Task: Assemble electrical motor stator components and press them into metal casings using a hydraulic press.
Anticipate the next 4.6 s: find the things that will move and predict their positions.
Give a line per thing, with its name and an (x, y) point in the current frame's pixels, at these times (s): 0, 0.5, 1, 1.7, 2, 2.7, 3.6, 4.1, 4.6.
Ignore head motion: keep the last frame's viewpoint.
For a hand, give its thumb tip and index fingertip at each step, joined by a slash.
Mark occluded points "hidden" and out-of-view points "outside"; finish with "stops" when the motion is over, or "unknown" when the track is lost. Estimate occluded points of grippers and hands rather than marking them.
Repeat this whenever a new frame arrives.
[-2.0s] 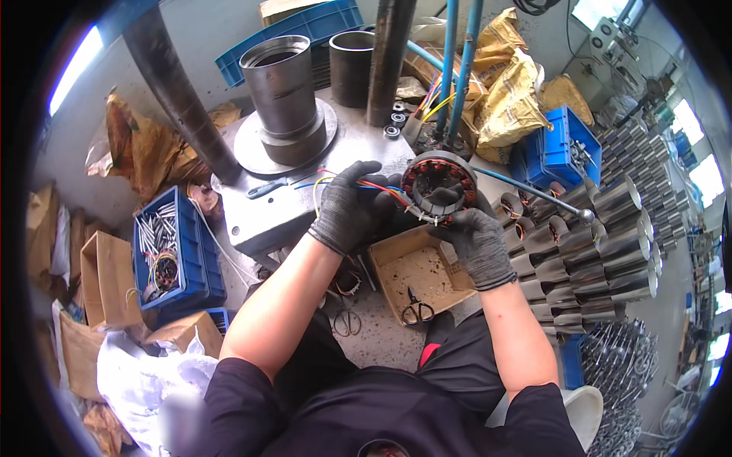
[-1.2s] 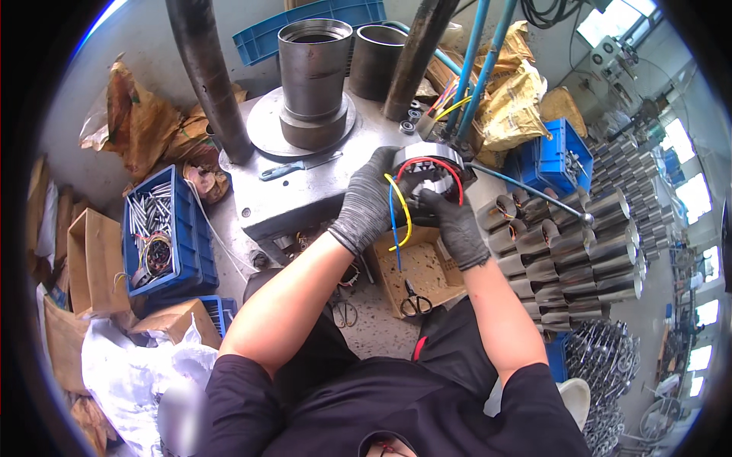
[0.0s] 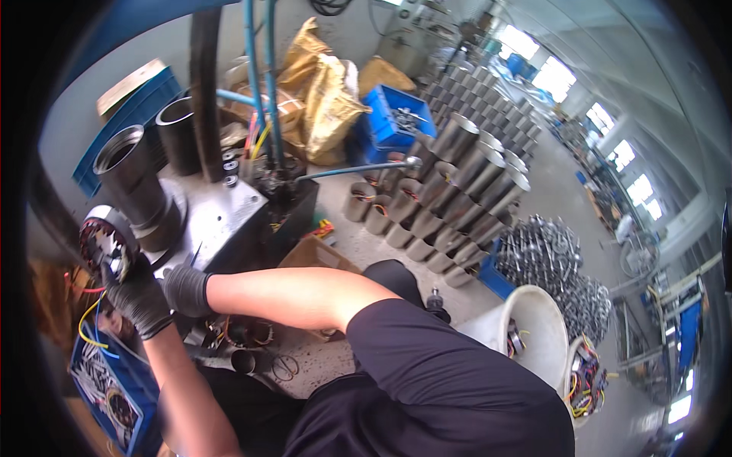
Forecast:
motor stator with colored wires: (109, 242) (175, 222) (218, 218) (221, 221) (220, 217) (228, 217) stops
knife with light blue handle: (194, 256) (222, 232) (265, 198) (255, 229) (275, 209) (233, 248) (234, 251) (245, 259) (243, 211)
left hand: (108, 258)/(112, 239) (160, 229)/(159, 220) (206, 218)/(190, 205) (209, 232)/(199, 191) (216, 233)/(200, 191) (227, 241)/(206, 196) (229, 235)/(208, 192) (219, 234)/(209, 189) (231, 234)/(211, 198)
right hand: (180, 307)/(172, 295) (245, 212)/(246, 209) (271, 192)/(268, 193) (269, 232)/(257, 225) (314, 221)/(309, 206) (249, 261)/(242, 253) (250, 266)/(241, 257) (257, 264)/(251, 255) (242, 210)/(244, 208)

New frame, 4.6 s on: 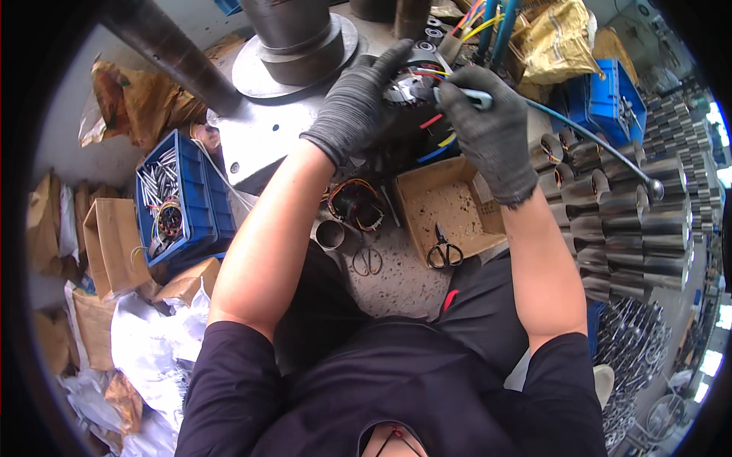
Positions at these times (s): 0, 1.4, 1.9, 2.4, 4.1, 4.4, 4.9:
motor stator with colored wires: (414, 82) (414, 81) (401, 79) (402, 78) (390, 70) (392, 70) (410, 83)
knife with light blue handle: (460, 91) (457, 85) (426, 82) (436, 84) (440, 121) (445, 121) (448, 89)
left hand: (409, 107)/(404, 52) (404, 100)/(408, 48) (391, 108)/(392, 50) (381, 103)/(393, 50) (403, 104)/(370, 33) (405, 103)/(379, 36) (415, 71)/(430, 64)
right hand: (447, 88)/(451, 88) (429, 86)/(437, 83) (411, 81)/(420, 74) (423, 82)/(427, 81) (449, 137)/(440, 120) (452, 131)/(445, 115) (434, 88)/(439, 83)

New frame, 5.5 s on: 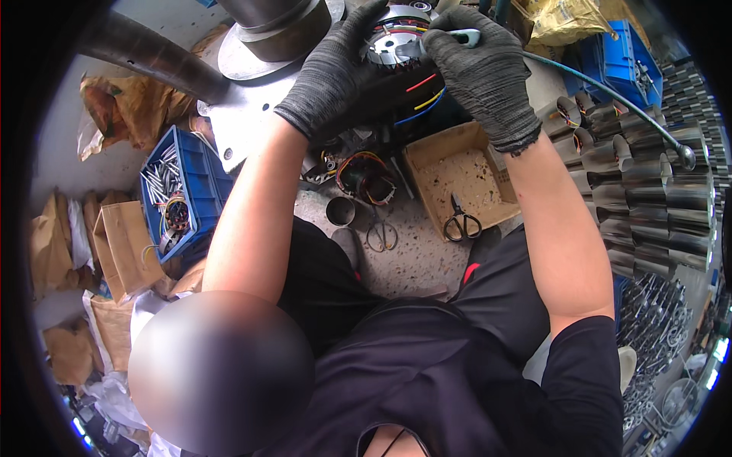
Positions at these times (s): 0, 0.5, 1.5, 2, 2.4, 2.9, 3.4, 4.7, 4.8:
motor stator with colored wires: (398, 40) (397, 43) (401, 54) (407, 57) (379, 55) (388, 49) (396, 37) (403, 40) (402, 41)
knife with light blue handle: (448, 35) hidden hidden hidden hidden hidden (439, 50) (428, 100) (424, 100)
left hand: outside/(419, 6) (389, 43)/(444, 41) (434, 75)/(414, 1) (446, 78)/outside (393, 70)/outside (407, 69)/outside (410, 52)/(401, 11) (404, 70)/(373, 8) (400, 68)/(365, 8)
right hand: (433, 37)/(436, 35) (426, 22)/(430, 26) (409, 34)/(417, 21) (412, 30)/(423, 30) (433, 14)/(448, 27) (402, 22)/(413, 16) (448, 38)/(443, 39) (433, 119)/(427, 101) (430, 118)/(423, 103)

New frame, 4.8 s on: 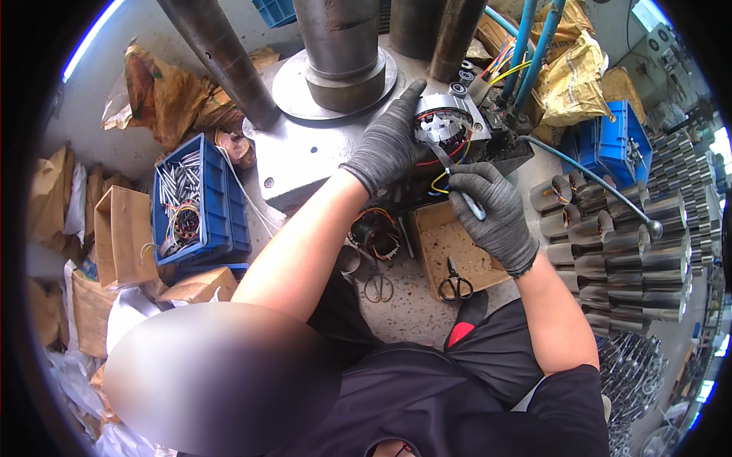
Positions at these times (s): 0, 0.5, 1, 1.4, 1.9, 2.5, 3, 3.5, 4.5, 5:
knife with light blue handle: (455, 178) (447, 172) (451, 165) (450, 171) (448, 172) (452, 165) (453, 164) (461, 161) (457, 173) (450, 178)
left hand: (435, 144)/(418, 84) (424, 147)/(406, 101) (427, 143)/(415, 113) (423, 141)/(409, 111) (422, 145)/(407, 111) (427, 148)/(409, 110) (421, 143)/(408, 108) (422, 142)/(410, 93) (432, 150)/(415, 91) (430, 152)/(418, 89)
right hand: (456, 194)/(454, 181) (450, 188)/(448, 174) (452, 182)/(451, 167) (450, 186)/(449, 172) (444, 188)/(443, 174) (452, 181)/(451, 167) (457, 181)/(455, 166) (460, 171)/(459, 157) (459, 190)/(455, 173) (453, 200)/(450, 183)

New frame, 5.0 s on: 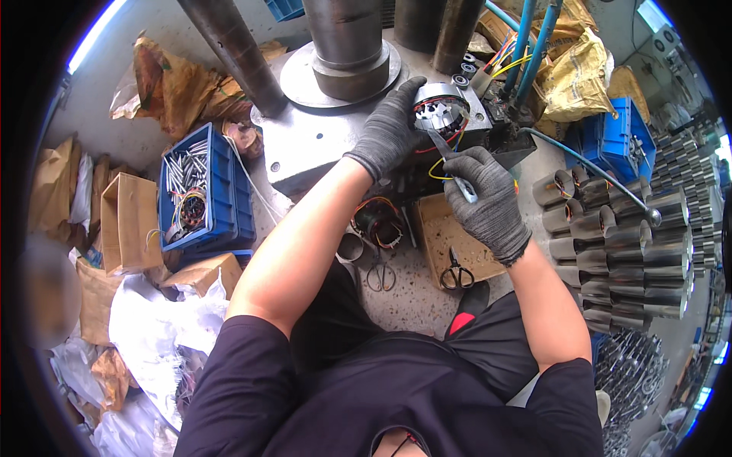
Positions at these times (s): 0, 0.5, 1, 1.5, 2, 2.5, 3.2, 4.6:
knife with light blue handle: (451, 162) (453, 163) (449, 163) (467, 153) (460, 164) (458, 160) (458, 154) (470, 179)
left hand: (432, 139)/(421, 79) (434, 138)/(422, 80) (433, 135)/(421, 77) (431, 134)/(425, 73) (439, 138)/(421, 76) (435, 134)/(422, 81) (434, 131)/(420, 81) (407, 127)/(413, 76)
right hand: (453, 184)/(450, 167) (456, 179)/(452, 165) (449, 184)/(444, 167) (472, 173)/(470, 156) (464, 181)/(461, 166) (462, 179)/(459, 161) (464, 174)/(460, 158) (465, 182)/(458, 172)

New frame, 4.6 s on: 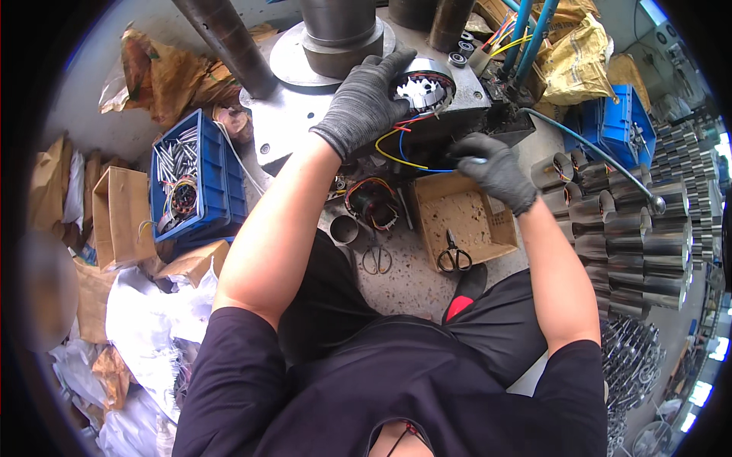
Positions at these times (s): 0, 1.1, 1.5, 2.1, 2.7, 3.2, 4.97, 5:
motor stator with colored wires: (422, 88) (431, 86) (431, 84) (425, 77) (410, 71) (398, 76) (412, 81) (411, 81)
knife with light blue handle: (469, 160) (473, 138) (516, 124) (538, 112) (525, 118) (513, 117) (460, 118) (456, 117)
left hand: (402, 105)/(409, 53) (421, 95)/(417, 57) (420, 91)/(408, 56) (409, 103)/(401, 69) (398, 63)/(389, 43) (406, 58)/(395, 43) (398, 80)/(391, 54) (399, 80)/(393, 55)
right hand: (464, 163)/(456, 152) (480, 155)/(479, 137) (525, 134)/(516, 122) (555, 120)/(546, 108) (538, 130)/(536, 114) (525, 129)/(520, 112) (465, 114)/(463, 111) (461, 113)/(458, 111)

